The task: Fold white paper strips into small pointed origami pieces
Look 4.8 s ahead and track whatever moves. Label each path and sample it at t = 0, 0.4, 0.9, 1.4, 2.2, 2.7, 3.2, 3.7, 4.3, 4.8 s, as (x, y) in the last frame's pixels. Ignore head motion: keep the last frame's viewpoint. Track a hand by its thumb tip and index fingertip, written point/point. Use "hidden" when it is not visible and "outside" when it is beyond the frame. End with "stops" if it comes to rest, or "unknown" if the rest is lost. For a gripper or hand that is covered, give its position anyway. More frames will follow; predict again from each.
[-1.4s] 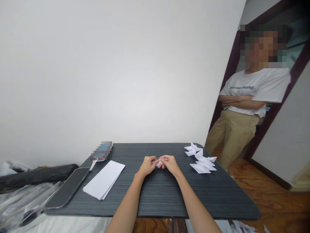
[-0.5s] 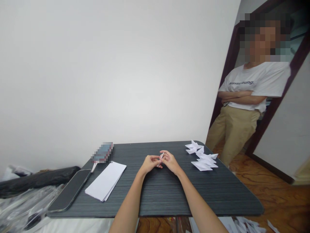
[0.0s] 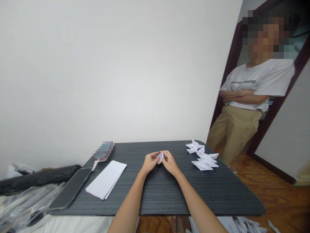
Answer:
left hand: (160, 158)/(160, 153) (161, 157)/(162, 154) (159, 154)/(160, 153) (163, 158)/(163, 161) (161, 158)/(163, 155) (160, 156)/(161, 151) (157, 154)/(161, 153) (161, 163)/(161, 154) (160, 160)/(161, 153) (160, 159)/(162, 156)

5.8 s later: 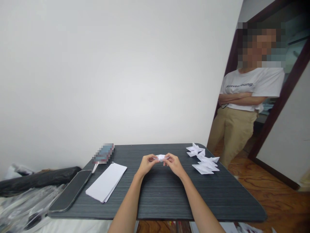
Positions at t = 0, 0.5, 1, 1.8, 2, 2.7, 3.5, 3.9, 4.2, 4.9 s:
small white origami boat: (161, 157) (161, 156) (161, 158) (161, 159) (160, 158) (160, 160) (181, 162) (191, 163) stops
left hand: (160, 161)/(159, 160) (160, 160)/(159, 157) (160, 160)/(160, 159) (161, 159)/(161, 159) (158, 157)/(160, 157) (157, 158)/(159, 158) (155, 159)/(157, 157) (152, 160)/(154, 158) (137, 163)/(133, 158) (125, 174)/(118, 170)
right hand: (164, 160)/(165, 160) (163, 159)/(164, 158) (162, 160)/(162, 161) (162, 159)/(162, 158) (165, 156)/(162, 158) (164, 158)/(161, 156) (190, 159)/(187, 149) (165, 167)/(158, 163) stops

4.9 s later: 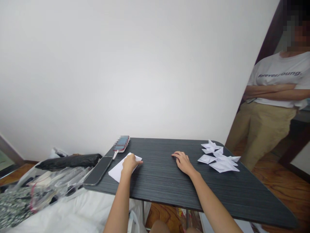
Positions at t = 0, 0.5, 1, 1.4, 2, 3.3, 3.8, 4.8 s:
white paper sheet: (122, 167) (123, 166) (130, 155) (156, 149) (174, 153) (172, 154) (174, 152) (173, 159)
left hand: (141, 162)/(135, 158) (138, 157)/(137, 158) (139, 148)/(138, 151) (155, 140)/(154, 141) (170, 149)/(171, 151) (166, 147)/(167, 149) (172, 153)/(173, 152) (173, 147)/(173, 148)
right hand: (178, 159)/(172, 156) (178, 159)/(172, 156) (179, 158)/(172, 155) (177, 153)/(173, 152) (179, 149)/(176, 149) (181, 151)/(178, 149) (180, 149)/(177, 148) (176, 149)/(175, 152)

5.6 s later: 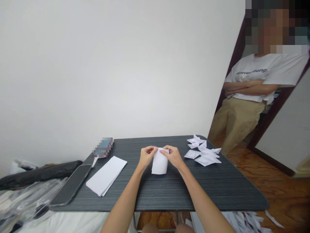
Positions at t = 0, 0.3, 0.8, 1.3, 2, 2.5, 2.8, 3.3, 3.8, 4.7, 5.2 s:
white paper sheet: (160, 161) (161, 161) (161, 161) (160, 160) (156, 157) (149, 149) (157, 155) (155, 159) (152, 146) (161, 156) (161, 154)
left hand: (157, 149)/(158, 150) (157, 149)/(158, 150) (157, 149)/(158, 150) (155, 149)/(157, 149) (149, 146)/(151, 147) (139, 144)/(140, 143) (149, 146)/(151, 144) (153, 150)/(156, 152) (142, 144)/(144, 143) (154, 152)/(156, 150) (155, 150)/(158, 150)
right hand: (161, 151)/(161, 152) (161, 151)/(161, 152) (161, 151)/(161, 152) (165, 148)/(164, 149) (159, 156)/(158, 158) (162, 154)/(158, 155) (161, 154)/(159, 156) (161, 154)/(159, 157) (165, 148)/(162, 147) (165, 153)/(162, 150) (166, 152)/(163, 150)

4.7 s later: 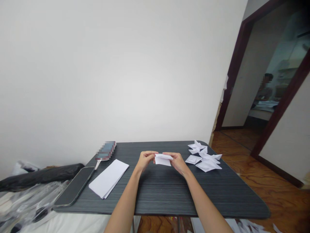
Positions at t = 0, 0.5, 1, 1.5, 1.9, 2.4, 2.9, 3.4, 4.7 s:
white paper sheet: (163, 159) (163, 158) (164, 158) (164, 161) (166, 168) (166, 167) (161, 165) (159, 158) (165, 158)
left hand: (156, 155)/(159, 153) (158, 154)/(161, 154) (158, 154)/(159, 158) (160, 157)/(160, 161) (163, 162)/(164, 167) (161, 161)/(162, 166) (159, 156)/(158, 163) (154, 152)/(156, 156) (160, 158)/(161, 158)
right hand: (167, 157)/(164, 154) (168, 155)/(165, 154) (169, 156)/(165, 154) (170, 154)/(166, 153) (164, 160)/(162, 161) (164, 158)/(162, 160) (162, 159)/(161, 162) (164, 154)/(163, 150) (166, 154)/(166, 156)

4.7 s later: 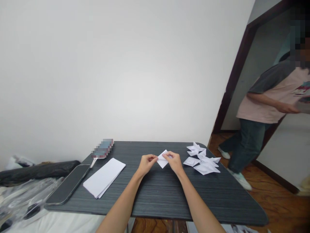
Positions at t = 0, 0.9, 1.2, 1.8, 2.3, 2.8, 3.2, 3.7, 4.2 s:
white paper sheet: (163, 159) (163, 160) (164, 160) (162, 162) (162, 164) stops
left hand: (158, 158)/(159, 159) (158, 159)/(158, 155) (159, 160)/(159, 155) (156, 165)/(160, 162) (158, 162)/(156, 170) (156, 157)/(157, 167) (157, 161)/(159, 165) stops
right hand: (164, 154)/(164, 157) (164, 154)/(168, 150) (163, 159)/(170, 146) (164, 161)/(163, 158) (164, 161)/(160, 156) (163, 162)/(159, 160) (164, 164)/(160, 163) (165, 162)/(160, 161) (162, 161)/(161, 162)

